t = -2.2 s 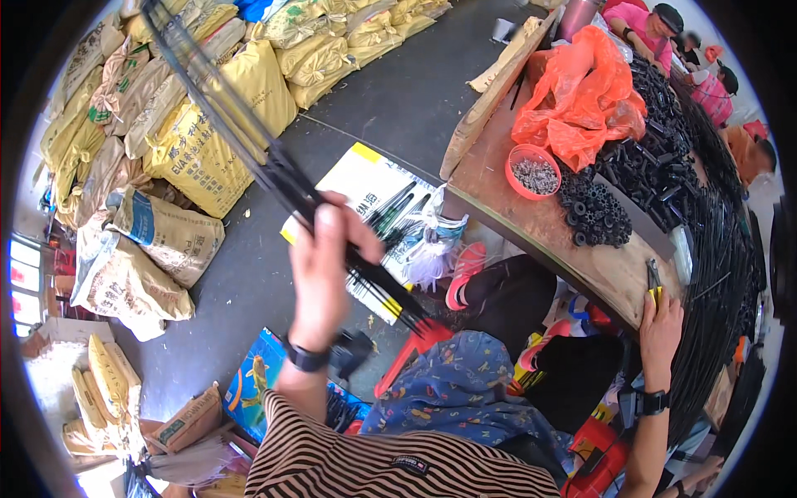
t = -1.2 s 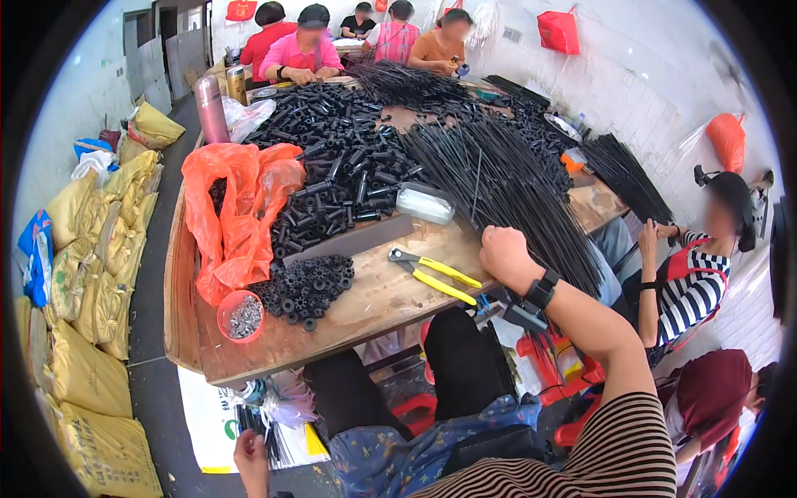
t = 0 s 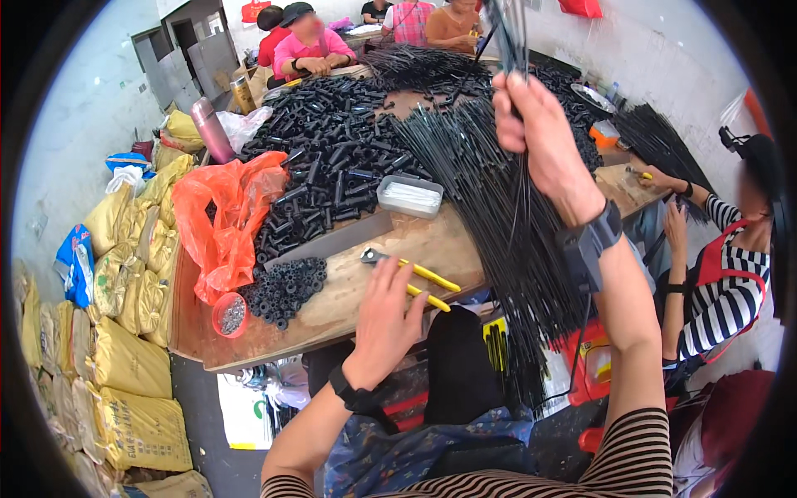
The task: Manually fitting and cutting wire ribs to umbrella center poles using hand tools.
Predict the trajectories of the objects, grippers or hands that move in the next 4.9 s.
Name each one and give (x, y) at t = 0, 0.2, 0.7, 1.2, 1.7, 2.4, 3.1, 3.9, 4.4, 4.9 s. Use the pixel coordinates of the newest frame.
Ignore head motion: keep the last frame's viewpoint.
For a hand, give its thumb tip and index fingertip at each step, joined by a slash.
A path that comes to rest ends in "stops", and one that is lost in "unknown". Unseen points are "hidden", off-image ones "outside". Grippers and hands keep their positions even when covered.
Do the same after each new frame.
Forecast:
bundle of black umbrella ribs: (516, 81) (501, 72) (460, 115) (406, 168) (343, 176) (381, 155) (387, 170) (388, 227) (343, 242) (313, 249)
left hand: (425, 300)/(413, 267) (418, 301)/(400, 269) (420, 240)/(413, 225) (394, 152)/(400, 152) (348, 168)/(361, 161) (380, 133)/(391, 147) (385, 157)/(396, 166) (388, 252)/(416, 238) (337, 263)/(380, 256) (294, 215)/(352, 234)
right hand: (510, 78)/(494, 85) (499, 61)/(478, 66) (462, 118)/(441, 129) (425, 206)/(404, 227) (523, 124)/(494, 128) (429, 201)/(410, 213) (455, 186)/(446, 193) (401, 222)/(364, 176) (368, 251)/(325, 240) (325, 230)/(312, 229)

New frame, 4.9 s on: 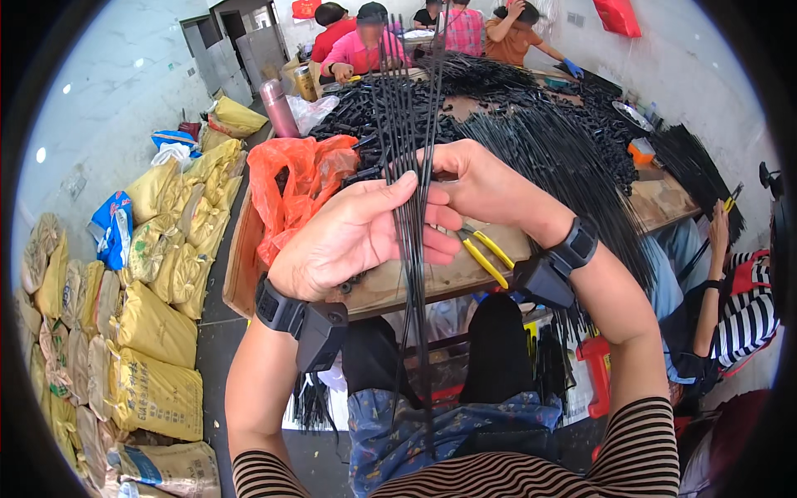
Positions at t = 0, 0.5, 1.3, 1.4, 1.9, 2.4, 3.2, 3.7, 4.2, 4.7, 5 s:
bundle of black umbrella ribs: (410, 205) (420, 210) (425, 276) (428, 275) (419, 268) (420, 264) (417, 266) (417, 268) (419, 266) (418, 265) (414, 262)
left hand: (406, 170)/(447, 194) (438, 215)/(459, 210) (432, 314)/(444, 311) (433, 317)/(445, 314) (416, 342)/(394, 319) (440, 327)/(432, 267) (445, 323)/(425, 268) (444, 324)/(425, 272) (445, 321)/(426, 271) (444, 326)/(425, 263) (442, 326)/(421, 265)
right hand: (417, 193)/(406, 191) (422, 209)/(418, 209) (427, 200)/(415, 191) (434, 200)/(426, 188) (437, 226)/(450, 227) (474, 184)/(474, 186) (438, 199)/(431, 200) (437, 201)/(431, 200) (433, 201)/(426, 201) stops

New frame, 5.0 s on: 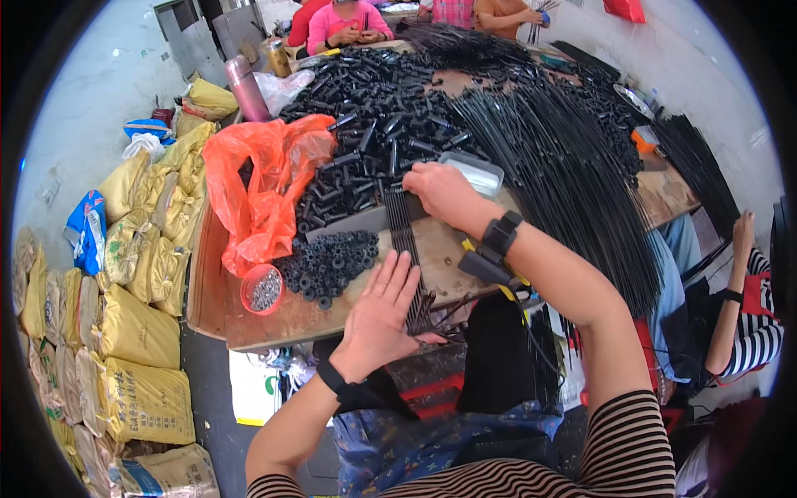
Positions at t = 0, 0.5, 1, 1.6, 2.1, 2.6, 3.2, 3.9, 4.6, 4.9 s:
bundle of black umbrella ribs: (407, 264) (422, 270) (415, 265) (414, 268) stops
right hand: (421, 190)/(415, 189) (434, 177)/(418, 170) (422, 182)/(411, 177) (423, 184)/(412, 180) (419, 187)/(408, 176) (431, 186)/(419, 173) (482, 167)/(482, 167) (443, 184)/(437, 182) stops

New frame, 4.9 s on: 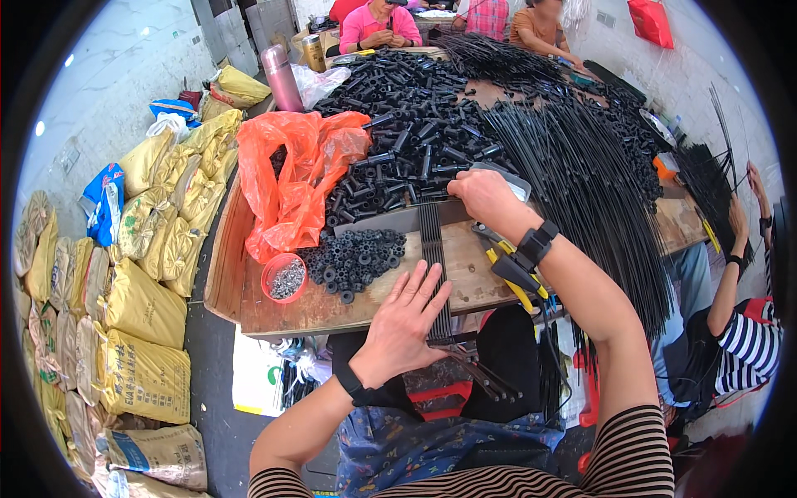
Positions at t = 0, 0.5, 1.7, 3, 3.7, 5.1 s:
left hand: (462, 348)/(446, 285) (460, 347)/(447, 285) (462, 346)/(447, 284) (462, 329)/(469, 300) (451, 251)/(457, 233) (475, 253)/(482, 235)
right hand: (464, 194)/(460, 194) (463, 194)/(456, 193) (444, 194)/(433, 185) (500, 185)/(503, 186) (513, 205)/(506, 194) (541, 243)/(522, 224)

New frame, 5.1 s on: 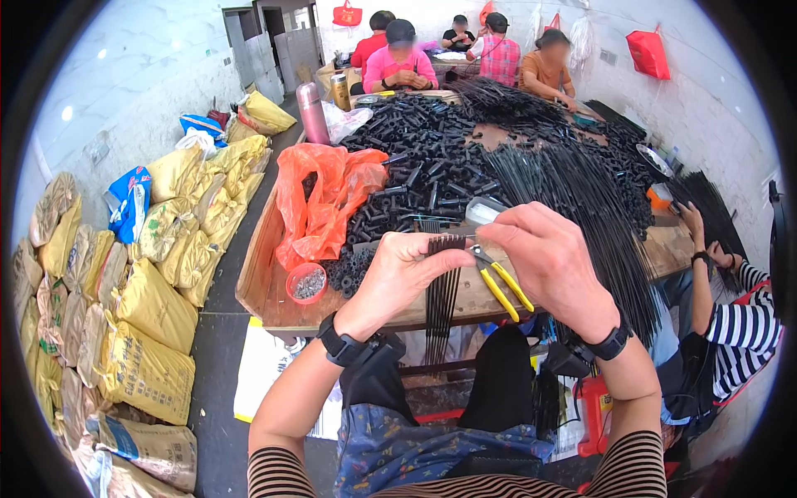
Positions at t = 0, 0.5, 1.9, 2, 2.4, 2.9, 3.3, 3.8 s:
bundle of black umbrella ribs: (442, 284) (445, 286) (399, 259) (372, 260) (325, 241) (349, 320) (429, 415) (410, 386)
left hand: (462, 259)/(469, 247) (471, 263)/(473, 259) (430, 283)/(441, 293) (401, 254)/(421, 271) (265, 161)/(291, 170) (268, 227)/(224, 217) (427, 424)/(405, 430) (419, 386)/(413, 405)
right hand: (512, 249)/(494, 233) (513, 249)/(495, 235) (437, 241)/(419, 234) (437, 238)/(422, 230) (421, 302)/(424, 311) (428, 398)/(431, 400) (445, 430)/(450, 424) (432, 414)/(422, 411)

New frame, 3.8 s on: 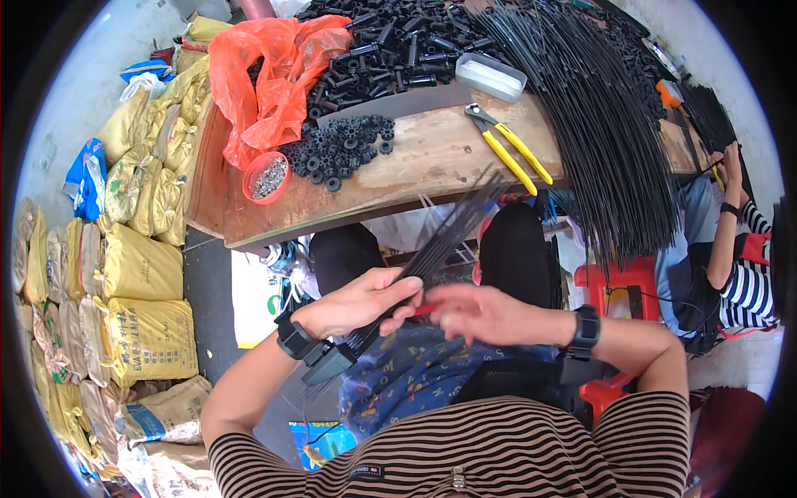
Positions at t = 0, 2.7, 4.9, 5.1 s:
bundle of black umbrella ribs: (408, 284) (464, 202) (426, 203) (450, 187)
right hand: (440, 318)/(427, 312) (434, 198)/(441, 215) (401, 176)/(412, 201) (426, 185)/(436, 209)

